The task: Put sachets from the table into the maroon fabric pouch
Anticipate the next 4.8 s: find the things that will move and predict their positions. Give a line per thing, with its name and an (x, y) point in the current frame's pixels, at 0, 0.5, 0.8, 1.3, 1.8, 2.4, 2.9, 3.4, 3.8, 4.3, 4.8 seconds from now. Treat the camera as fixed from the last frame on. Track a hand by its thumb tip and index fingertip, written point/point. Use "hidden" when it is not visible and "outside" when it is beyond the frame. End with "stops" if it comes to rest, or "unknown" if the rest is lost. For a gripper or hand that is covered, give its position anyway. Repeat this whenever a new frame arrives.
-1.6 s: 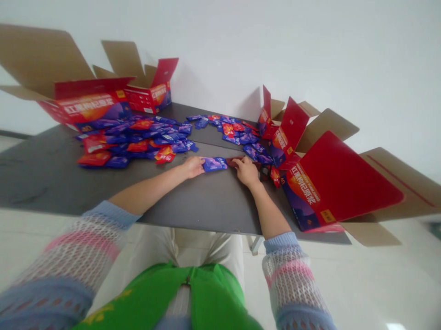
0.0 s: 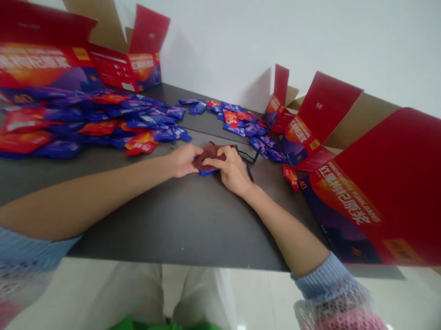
blue-purple sachet: (207, 172) (206, 164) (210, 162) (215, 164) (205, 170) (208, 163) (216, 164) (206, 169) (214, 164) (214, 164) (208, 167)
maroon and grey fabric pouch: (210, 156) (222, 158) (230, 155) (233, 149) (218, 157) (226, 158) (236, 148) (217, 159) (232, 160) (231, 157) (223, 155)
left hand: (204, 152)/(215, 150) (204, 157)/(214, 152) (204, 157)/(214, 154) (207, 159)/(217, 156) (205, 147)/(216, 152) (206, 155)/(217, 155) (209, 160)/(218, 157) (211, 159)/(220, 158) (211, 155)/(216, 154) (210, 166)/(210, 146) (213, 167)/(217, 149)
right hand: (220, 163)/(202, 160) (231, 162)/(217, 167) (236, 160)/(226, 164) (242, 155)/(231, 152) (218, 169)/(204, 157) (231, 164)/(222, 169) (243, 154)/(237, 147) (216, 172)/(209, 161) (234, 161)/(231, 159) (233, 162)/(229, 155) (220, 167)/(216, 156)

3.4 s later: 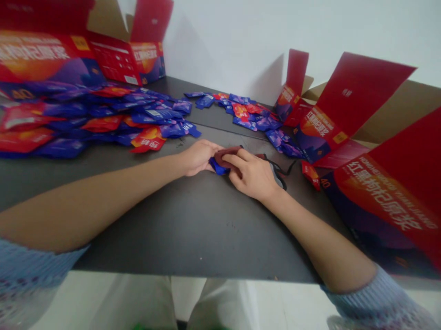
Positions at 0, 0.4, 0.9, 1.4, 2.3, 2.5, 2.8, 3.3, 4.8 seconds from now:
blue-purple sachet: (218, 167) (227, 161) (226, 161) (221, 165) (223, 165) (220, 165) (217, 156) (222, 159) (213, 163)
maroon and grey fabric pouch: (231, 156) (246, 157) (245, 153) (237, 152) (237, 152) (235, 153) (232, 160) (242, 160) (228, 161)
left hand: (224, 156)/(234, 155) (224, 152)/(229, 151) (223, 164)/(222, 142) (226, 165)/(230, 145) (220, 158)/(225, 141) (218, 150)/(219, 139) (219, 149)/(220, 140) (217, 150)/(225, 146) (221, 155)/(227, 147)
right hand: (231, 170)/(222, 159) (249, 158)/(244, 156) (248, 160)/(242, 152) (235, 165)/(229, 153) (236, 164)/(229, 154) (234, 168)/(223, 156) (233, 176)/(219, 170) (244, 167)/(235, 169) (232, 174)/(219, 175)

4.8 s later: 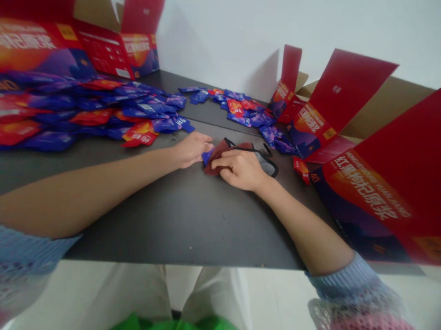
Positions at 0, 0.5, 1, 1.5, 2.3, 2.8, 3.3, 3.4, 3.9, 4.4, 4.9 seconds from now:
blue-purple sachet: (207, 158) (219, 156) (223, 157) (215, 159) (213, 157) (225, 155) (217, 161) (220, 158) (227, 156) (214, 160) (212, 157)
maroon and grey fabric pouch: (220, 155) (237, 156) (247, 148) (228, 149) (227, 157) (250, 146) (228, 147) (231, 145) (246, 140) (226, 149) (225, 154)
left hand: (214, 149)/(220, 142) (218, 151)/(217, 138) (216, 148)/(220, 137) (221, 141)/(220, 138) (221, 154)/(226, 145) (225, 164)/(217, 136) (224, 162)/(226, 136) (224, 162)/(224, 134) (218, 158)/(222, 131) (217, 146)/(220, 132) (219, 148)/(221, 132)
right hand: (224, 168)/(213, 169) (242, 159)/(235, 162) (253, 149)/(252, 148) (232, 155)/(222, 149) (227, 168)/(216, 173) (255, 146)/(256, 147) (225, 156)/(223, 147) (234, 152)/(230, 143) (249, 145)/(247, 139) (223, 160)/(215, 151) (228, 166)/(216, 170)

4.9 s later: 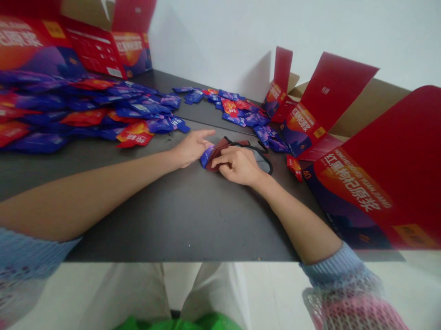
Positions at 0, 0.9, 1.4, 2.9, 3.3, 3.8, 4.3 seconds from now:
blue-purple sachet: (207, 157) (220, 156) (210, 164) hidden (205, 162) (218, 155) hidden
maroon and grey fabric pouch: (220, 153) (239, 147) (219, 151) (220, 151) (223, 153) (238, 148) (225, 149)
left hand: (214, 148)/(216, 132) (210, 148)/(216, 136) (207, 144)/(217, 137) (211, 142)/(211, 130) (216, 145)/(220, 145) (210, 147)/(218, 140) unknown
right hand: (223, 165)/(211, 169) (247, 147)/(241, 149) (207, 168)/(206, 149) (207, 168)/(200, 154) (215, 163)/(206, 157) (238, 149)/(236, 148) (208, 164)/(199, 156)

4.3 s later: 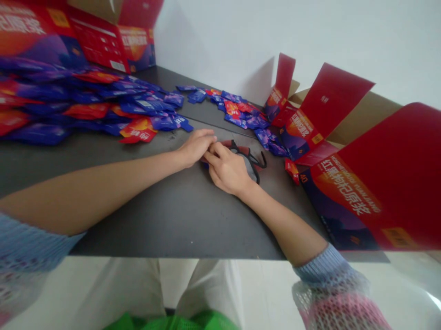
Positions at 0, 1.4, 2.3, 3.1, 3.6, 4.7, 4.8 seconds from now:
blue-purple sachet: hidden (230, 160) (203, 161) (215, 146) hidden (219, 169) (221, 168)
maroon and grey fabric pouch: (228, 150) (264, 140) (219, 155) (238, 151) (224, 156) (220, 153) (222, 151)
right hand: (211, 164)/(203, 156) (275, 140)/(264, 128) (215, 160)/(216, 154) (242, 154)/(241, 148) (227, 160)/(222, 158) (225, 156)/(220, 154) (224, 155)/(219, 153)

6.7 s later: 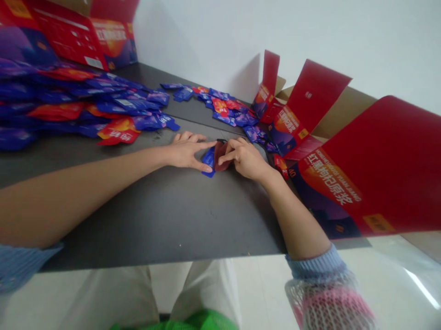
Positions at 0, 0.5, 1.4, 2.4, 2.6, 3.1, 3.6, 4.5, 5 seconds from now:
maroon and grey fabric pouch: (222, 154) (233, 145) (247, 156) (246, 154) (238, 142) (217, 143) (229, 142) (230, 145) (223, 141)
right hand: (234, 158)/(218, 164) (242, 148)/(232, 148) (234, 146)/(229, 148) (228, 149)/(226, 154) (237, 143)/(229, 147) (217, 150)/(208, 153) (233, 144)/(223, 139) (232, 145)/(226, 141) (225, 144)/(218, 140)

